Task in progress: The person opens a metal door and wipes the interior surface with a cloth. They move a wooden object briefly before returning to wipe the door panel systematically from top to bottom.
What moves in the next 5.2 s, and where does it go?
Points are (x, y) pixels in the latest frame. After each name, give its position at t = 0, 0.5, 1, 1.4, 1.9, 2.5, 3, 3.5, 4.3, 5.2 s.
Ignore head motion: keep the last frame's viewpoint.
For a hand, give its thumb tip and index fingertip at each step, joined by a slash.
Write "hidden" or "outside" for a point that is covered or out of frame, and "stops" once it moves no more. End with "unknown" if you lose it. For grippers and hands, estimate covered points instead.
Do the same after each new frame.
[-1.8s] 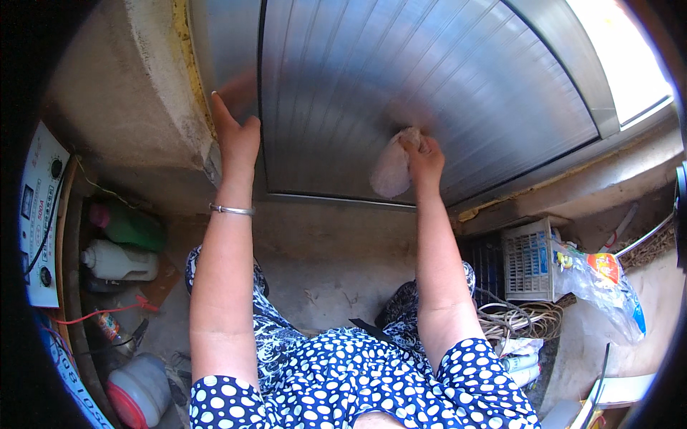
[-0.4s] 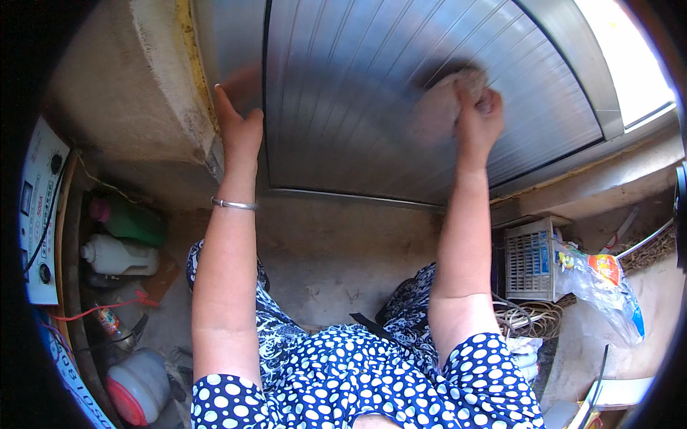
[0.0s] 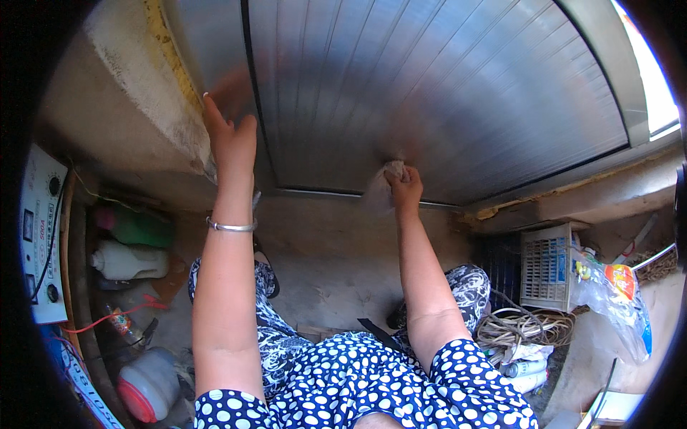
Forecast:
crumpled beige cleaning cloth: (383, 186) (358, 214) (395, 192) (506, 102) (407, 186) (383, 209) (460, 149) (451, 155) (380, 204) (423, 92)
right hand: (387, 172)/(396, 167) (363, 196)/(368, 193) (408, 179)/(413, 174) (527, 85)/(543, 88) (417, 172)/(427, 173) (388, 196)/(398, 194) (471, 129)/(491, 128) (464, 136)/(477, 138) (389, 189)/(400, 191) (411, 116)/(396, 98)

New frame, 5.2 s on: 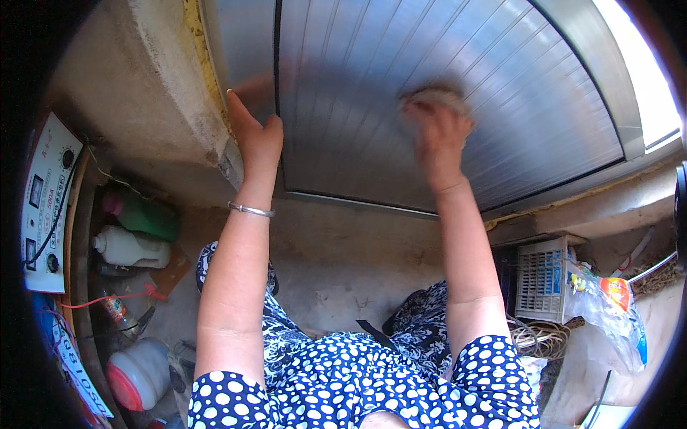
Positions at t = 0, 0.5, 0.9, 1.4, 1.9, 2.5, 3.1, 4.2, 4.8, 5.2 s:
crumpled beige cleaning cloth: (434, 105) (380, 189) (379, 201) (471, 51) (381, 133) (354, 195) (365, 151) (346, 189) (349, 150) (334, 60)
left hand: (269, 116)/(232, 92) (269, 120)/(227, 98) (271, 123)/(227, 100) (268, 118)/(232, 92) (271, 120)/(234, 94) (272, 123)/(230, 98) (275, 121)/(235, 95) (280, 126)/(243, 94) (281, 121)/(244, 90) (264, 102)/(251, 86)
right hand: (421, 127)/(408, 109) (362, 206)/(354, 199) (359, 213)/(354, 207) (461, 77)/(458, 44) (370, 157)/(358, 146) (336, 211)/(331, 206) (342, 177)/(332, 158) (329, 203)/(324, 197) (334, 171)/(323, 155) (333, 105)/(320, 80)

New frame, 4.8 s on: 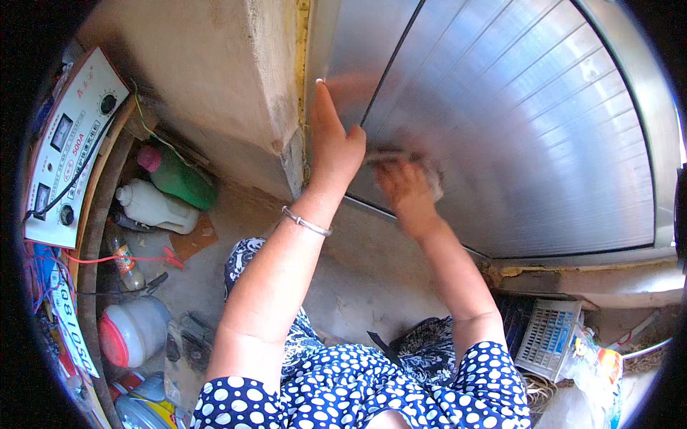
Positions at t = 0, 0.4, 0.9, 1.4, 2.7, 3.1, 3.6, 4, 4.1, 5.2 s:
crumpled beige cleaning cloth: (408, 172) (425, 81) (383, 191) (381, 198) (382, 136) (365, 185) (366, 183) (406, 61) (406, 67) (371, 245)
left hand: (349, 127)/(317, 84) (340, 104)/(325, 82) (348, 109)/(320, 85) (342, 111)/(316, 89) (314, 89)/(325, 76) (313, 97)/(327, 85) (297, 101)/(322, 94) (269, 93)/(313, 87) (264, 93)/(310, 89) (344, 117)/(318, 83)
right hand: (388, 189)/(382, 170) (411, 127)/(406, 99) (352, 197)/(349, 184) (358, 207)/(352, 198) (352, 160)/(339, 145) (336, 195)/(328, 181) (338, 198)/(333, 189) (393, 112)/(375, 84) (393, 109)/(369, 83) (372, 231)/(372, 221)

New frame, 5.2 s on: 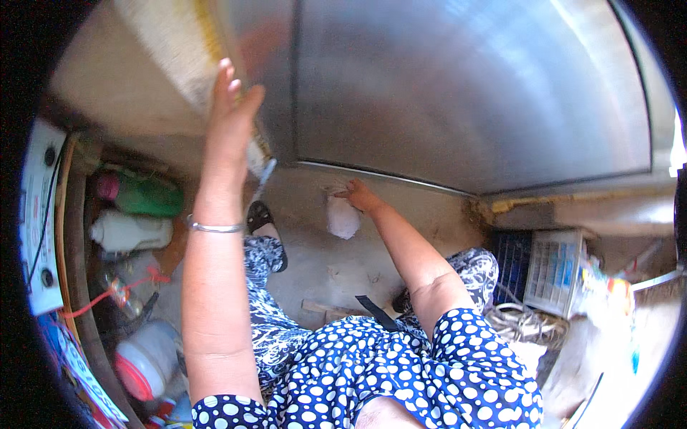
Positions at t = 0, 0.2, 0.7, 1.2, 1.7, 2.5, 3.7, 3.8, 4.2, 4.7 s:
crumpled beige cleaning cloth: (341, 212) (386, 192) (437, 194) (404, 180) (371, 180) (286, 181) (387, 184) (369, 183) (368, 188) (503, 165)
left hand: (259, 88)/(229, 65) (234, 84)/(203, 64) (193, 86)/(168, 70) (198, 87)/(170, 64) (223, 87)/(191, 58) (233, 85)/(197, 58) (177, 72)/(152, 65) (179, 71)/(154, 64) (195, 68)/(170, 62) (189, 90)/(172, 81)
right hand: (339, 197)/(336, 187) (400, 178)/(394, 179) (457, 189)/(449, 190) (425, 176)/(418, 177) (387, 175)/(389, 182) (300, 169)/(298, 174) (389, 181)/(398, 182) (369, 182)/(379, 179) (379, 179)/(379, 182) (508, 162)/(520, 162)

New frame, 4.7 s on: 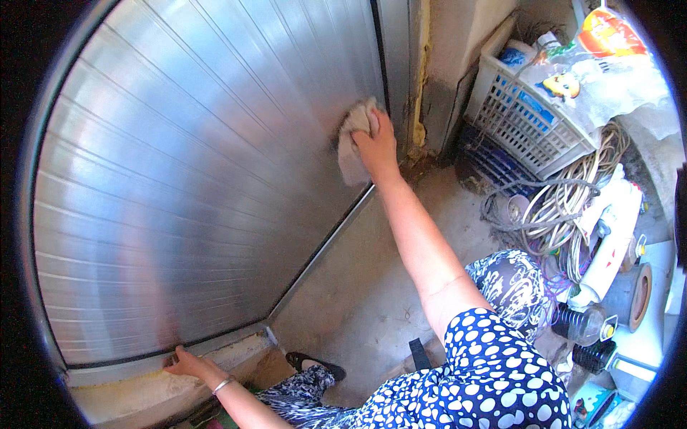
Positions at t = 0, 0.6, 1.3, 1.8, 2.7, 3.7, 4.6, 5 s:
crumpled beige cleaning cloth: (356, 139) (342, 33) (380, 168) (364, 209) (273, 61) (360, 202) (333, 176) (224, 139)
right hand: (355, 134)/(367, 112) (343, 18)/(348, 0) (386, 158)/(395, 149) (366, 199)/(376, 193) (258, 44)/(267, 7) (364, 190)/(370, 180) (333, 156)/(344, 138) (205, 96)/(206, 73)

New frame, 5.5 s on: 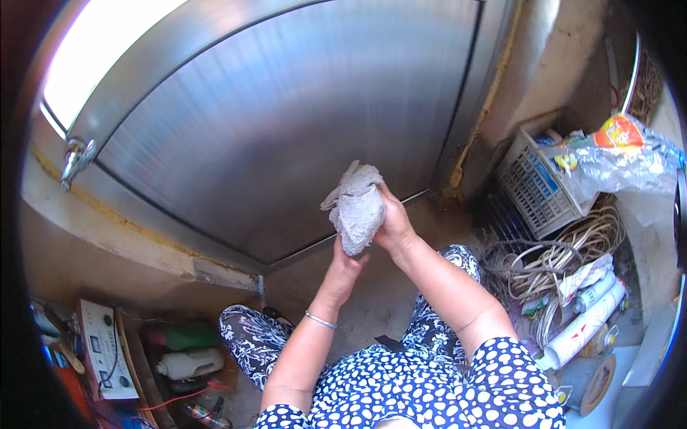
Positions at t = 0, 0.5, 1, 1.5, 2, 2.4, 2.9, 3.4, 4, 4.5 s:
crumpled beige cleaning cloth: (356, 206) (343, 181) (277, 13) (351, 87) (356, 171) (356, 160) (298, 22) (320, 174) (327, 204) (312, 57)
left hand: (366, 257)/(346, 225) (347, 180)/(328, 167) (269, 26)/outside (351, 95)/(366, 82) (366, 180)/(372, 174) (364, 169)/(371, 160) (278, 36)/(310, 9) (326, 183)/(336, 170) (336, 212)/(341, 204) (300, 73)/(325, 44)
right hand: (373, 184)/(361, 176) (356, 205)/(344, 210) (350, 224)/(347, 225) (350, 249)/(346, 246) (350, 272)/(348, 271) (346, 269)/(343, 265) (347, 249)/(346, 248) (338, 286)/(339, 281) (333, 298)/(335, 292) (338, 265)/(338, 261)

